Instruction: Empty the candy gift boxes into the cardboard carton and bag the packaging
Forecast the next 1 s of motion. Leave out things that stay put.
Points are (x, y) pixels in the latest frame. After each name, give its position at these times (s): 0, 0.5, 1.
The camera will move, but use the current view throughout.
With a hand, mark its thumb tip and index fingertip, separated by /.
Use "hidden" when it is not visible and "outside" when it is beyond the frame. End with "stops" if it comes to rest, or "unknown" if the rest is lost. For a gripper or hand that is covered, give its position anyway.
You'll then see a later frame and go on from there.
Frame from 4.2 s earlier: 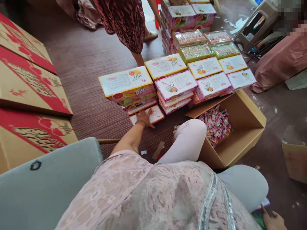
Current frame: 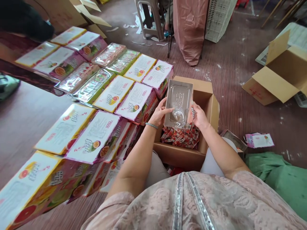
orange grapefruit candy gift box: (179, 104) (232, 108) (246, 162)
left hand: (173, 110)/(168, 98) (147, 114)/(129, 104) (104, 139)/(91, 131)
right hand: (190, 102)/(192, 106) (235, 110)/(245, 109) (243, 143)/(245, 140)

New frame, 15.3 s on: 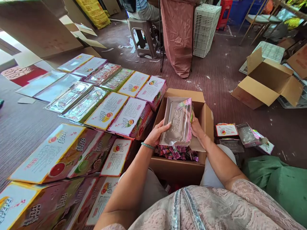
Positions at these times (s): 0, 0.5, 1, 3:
purple passion fruit candy gift box: (177, 121) (178, 124) (181, 125) (247, 134)
orange grapefruit candy gift box: (117, 157) (117, 157) (117, 157) (109, 161)
small metal knife: hidden (199, 146) (198, 152) (248, 161)
left hand: (172, 125)/(172, 119) (176, 131)/(177, 123) (177, 128)/(178, 122) (134, 156)/(114, 152)
right hand: (183, 114)/(184, 110) (184, 119)/(181, 109) (182, 116)/(177, 119) (244, 162)/(253, 166)

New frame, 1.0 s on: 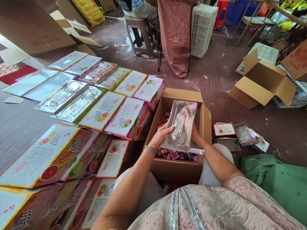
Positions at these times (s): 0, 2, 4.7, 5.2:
purple passion fruit candy gift box: (180, 125) (245, 134) stops
orange grapefruit candy gift box: (114, 158) (106, 162) (171, 119) (174, 117)
small metal knife: (197, 151) (246, 160) hidden hidden
left hand: (175, 128)/(176, 122) (132, 157)/(111, 152) (161, 124)/(162, 121) (163, 120)/(167, 120)
right hand: (181, 116)/(176, 119) (241, 161)/(250, 164) (183, 116)/(178, 117) unknown

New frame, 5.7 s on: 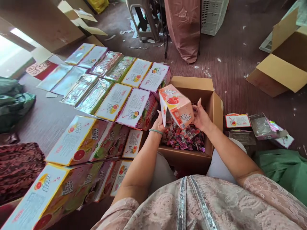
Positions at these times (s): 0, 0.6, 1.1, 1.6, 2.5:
orange grapefruit candy gift box: (176, 107) (183, 104) (171, 102) (171, 107) (166, 101)
left hand: (159, 108)/(169, 108) (165, 105)/(172, 103) (152, 101)/(166, 104) (161, 105)/(163, 102) (166, 107)/(167, 102)
right hand: (198, 99)/(190, 108) (195, 103)/(203, 88) (180, 123)/(175, 118) (191, 114)/(187, 112) (180, 112)/(181, 105)

